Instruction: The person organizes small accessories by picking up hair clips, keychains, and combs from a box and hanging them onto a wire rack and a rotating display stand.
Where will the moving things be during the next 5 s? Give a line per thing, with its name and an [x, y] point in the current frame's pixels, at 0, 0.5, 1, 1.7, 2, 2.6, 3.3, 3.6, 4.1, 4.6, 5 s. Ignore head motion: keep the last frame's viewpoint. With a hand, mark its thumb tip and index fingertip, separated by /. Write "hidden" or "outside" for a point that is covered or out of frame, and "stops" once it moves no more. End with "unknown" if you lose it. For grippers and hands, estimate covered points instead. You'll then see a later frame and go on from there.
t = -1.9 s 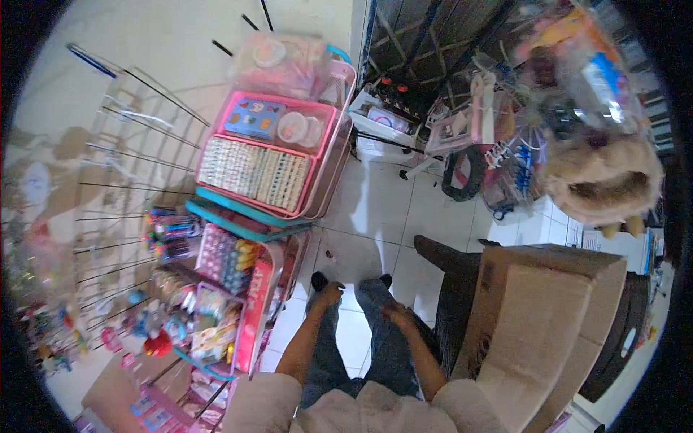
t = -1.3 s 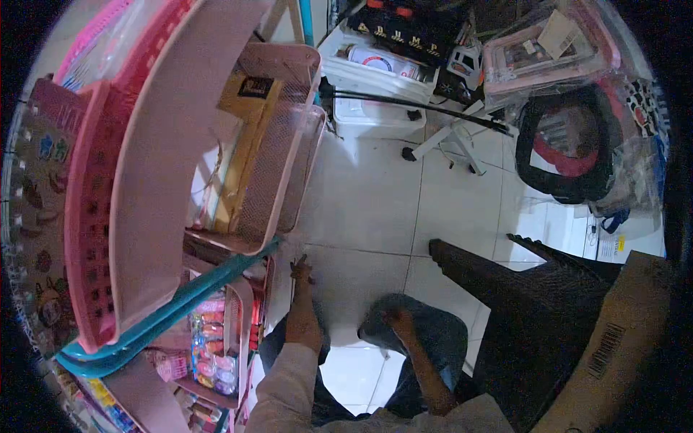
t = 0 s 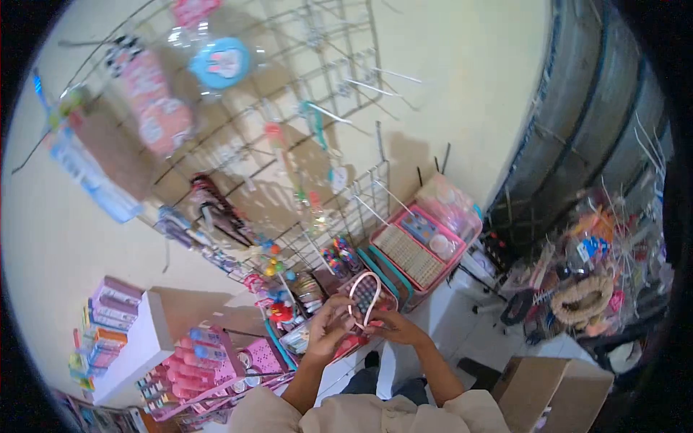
pale pink cord loop strap with beads: [364, 301] [244, 272] [233, 233] hidden hidden hidden hidden hidden [231, 233] stops
teal strap keychain: hidden hidden hidden hidden [551, 421] [549, 425] hidden hidden [572, 326] [354, 149] [332, 134]
white and blue figure keychain with white tag: hidden hidden hidden hidden hidden hidden [559, 408] [573, 403] [417, 365] [304, 358] [298, 355]
left hand: [353, 322]/[351, 302] [232, 299]/[222, 285] [243, 257]/[234, 246] [550, 371]/[555, 361] [580, 395]/[582, 393] [532, 409]/[539, 401] [558, 413]/[556, 412] [571, 405]/[575, 403] [405, 388]/[428, 355] [307, 375]/[302, 338] [304, 374]/[297, 335]
right hand: [367, 333]/[359, 322] [279, 297]/[280, 298] [278, 262]/[278, 244] [561, 421]/[566, 409] [551, 428]/[556, 424] [548, 429]/[557, 427] unknown

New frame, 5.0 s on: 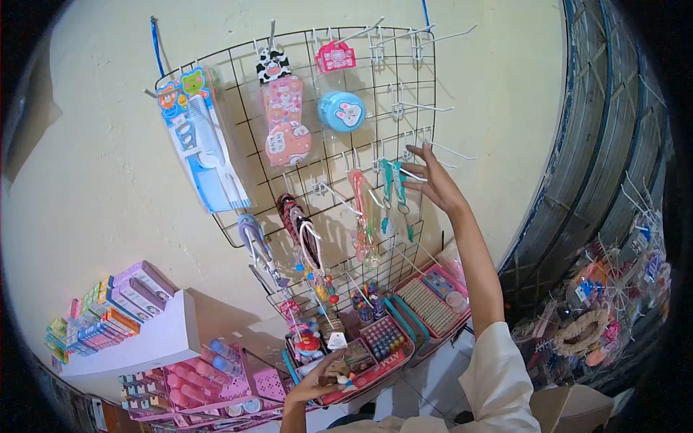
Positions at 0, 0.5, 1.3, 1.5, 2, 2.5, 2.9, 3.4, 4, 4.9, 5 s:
white and blue figure keychain with white tag: [342, 369] [361, 368] [340, 355] [337, 352] [330, 328] hidden hidden hidden hidden hidden hidden
teal charm keychain with white tag: hidden hidden hidden hidden hidden hidden hidden [556, 424] [562, 424] [602, 388] [578, 378]
purple Night Sky accessory packet: hidden hidden hidden hidden hidden hidden hidden hidden hidden [509, 403] [462, 406]
left hand: [345, 387]/[344, 351] [352, 394]/[367, 342] [351, 371]/[352, 361] [345, 366]/[345, 357] [339, 353]/[335, 343] [444, 371]/[441, 362] [590, 389]/[596, 382] [550, 421]/[553, 420] [548, 423]/[553, 417] [518, 396]/[510, 403] [468, 399]/[465, 402]
right hand: [427, 144]/[407, 150] [390, 303]/[379, 296] [340, 335]/[340, 336] [336, 333]/[336, 331] [324, 305]/[327, 300] [427, 380]/[424, 369] unknown

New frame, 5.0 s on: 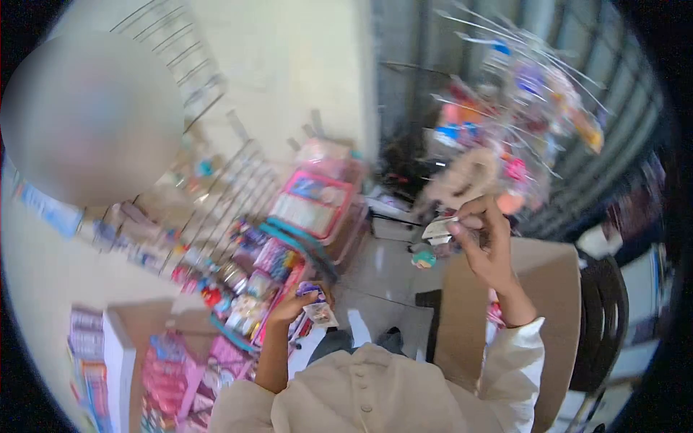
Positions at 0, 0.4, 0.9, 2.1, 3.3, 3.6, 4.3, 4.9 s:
teal charm keychain with white tag: [429, 244] [237, 269] [216, 281] hidden hidden hidden hidden hidden
purple Night Sky accessory packet: [317, 305] [220, 343] [206, 349] [241, 281] [624, 227] [611, 215] [580, 166] [586, 172]
white rotating display stand: [504, 124] [504, 124] [504, 124] [504, 124] [502, 122] [491, 117] [499, 115] [502, 119]
left hand: [315, 296]/[324, 299] [207, 335]/[219, 333] [182, 347]/[200, 340] [202, 266]/[234, 258] [512, 63]/[492, 43] [436, 24]/[415, 18] [536, 74]/[526, 54] [573, 105]/[569, 89]
right hand: [451, 224]/[461, 215] [234, 263]/[236, 254] [210, 275]/[216, 271] [252, 274]/[259, 273] [627, 226]/[628, 218] [616, 215]/[616, 210] [588, 169]/[580, 166] [599, 176]/[587, 182]

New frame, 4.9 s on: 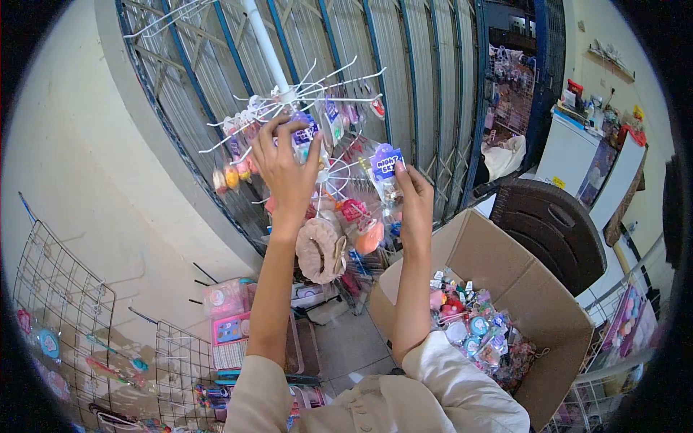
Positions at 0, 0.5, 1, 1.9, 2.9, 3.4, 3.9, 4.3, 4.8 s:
purple Night Sky accessory packet: [386, 174] [390, 174] [366, 160] [327, 158] [308, 139] stops
white rotating display stand: [319, 173] [318, 172] [315, 169] [315, 175] [317, 189] stops
light pink pom-pom keychain: [437, 300] [437, 300] [437, 300] [437, 300] [437, 300] [437, 300] [436, 299] [434, 301] [469, 249]
left hand: [320, 136]/[303, 129] [219, 161]/[205, 167] [247, 153]/[238, 147] [238, 153]/[235, 148] [233, 155]/[226, 151] [447, 227]/[446, 212] [433, 300]/[437, 292] [435, 301]/[430, 290] [466, 241]/[467, 247]
right hand: [399, 165]/[392, 181] [404, 165]/[395, 181] [374, 154]/[368, 161] [332, 149]/[335, 156] [316, 139]/[324, 143] [443, 227]/[446, 226] [451, 302]/[454, 295] [454, 297]/[453, 293] [455, 292]/[457, 288]

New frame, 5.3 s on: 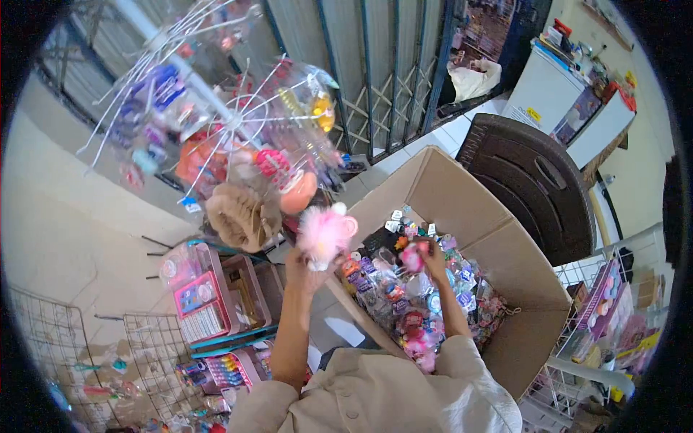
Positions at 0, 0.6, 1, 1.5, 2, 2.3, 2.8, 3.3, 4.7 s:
light pink pom-pom keychain: [325, 233] [199, 379] outside outside outside outside outside outside outside
hot pink charm keychain with pink tag: [414, 257] [216, 395] [217, 432] outside outside outside outside outside outside
left hand: [297, 240]/[322, 213] [193, 367]/[209, 353] [241, 430]/[247, 424] outside outside outside outside outside outside
right hand: [417, 250]/[422, 239] [254, 402]/[239, 383] [220, 432]/[204, 422] outside outside outside outside outside outside

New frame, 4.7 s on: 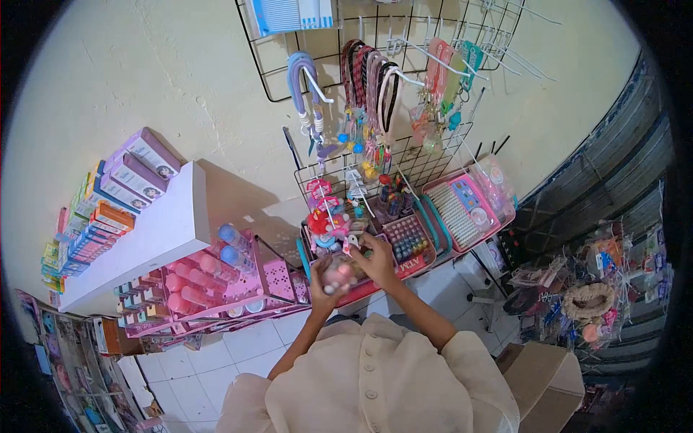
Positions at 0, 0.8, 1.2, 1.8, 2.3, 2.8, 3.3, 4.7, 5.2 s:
light pink pom-pom keychain: [340, 272] [340, 255] [335, 244] [334, 235] stops
small dark keychain with white tag: hidden hidden hidden hidden hidden [533, 385] [533, 385] [431, 228] [378, 224]
small keychain with white tag: hidden hidden hidden hidden hidden [514, 369] [531, 379] [404, 259] [364, 248]
left hand: [349, 284]/[327, 259] [328, 248]/[326, 241] [322, 228]/[319, 222] [447, 297]/[442, 285] [602, 370]/[604, 368] [513, 371]/[512, 365] [529, 382]/[529, 378] [409, 265]/[409, 260] [364, 251]/[366, 259]
right hand: [350, 248]/[358, 247] [339, 239]/[348, 227] [334, 223]/[337, 213] [444, 313]/[445, 301] [575, 386]/[577, 381] [528, 387]/[531, 388] [532, 384]/[531, 386] [441, 230]/[446, 221] [384, 224]/[389, 221]

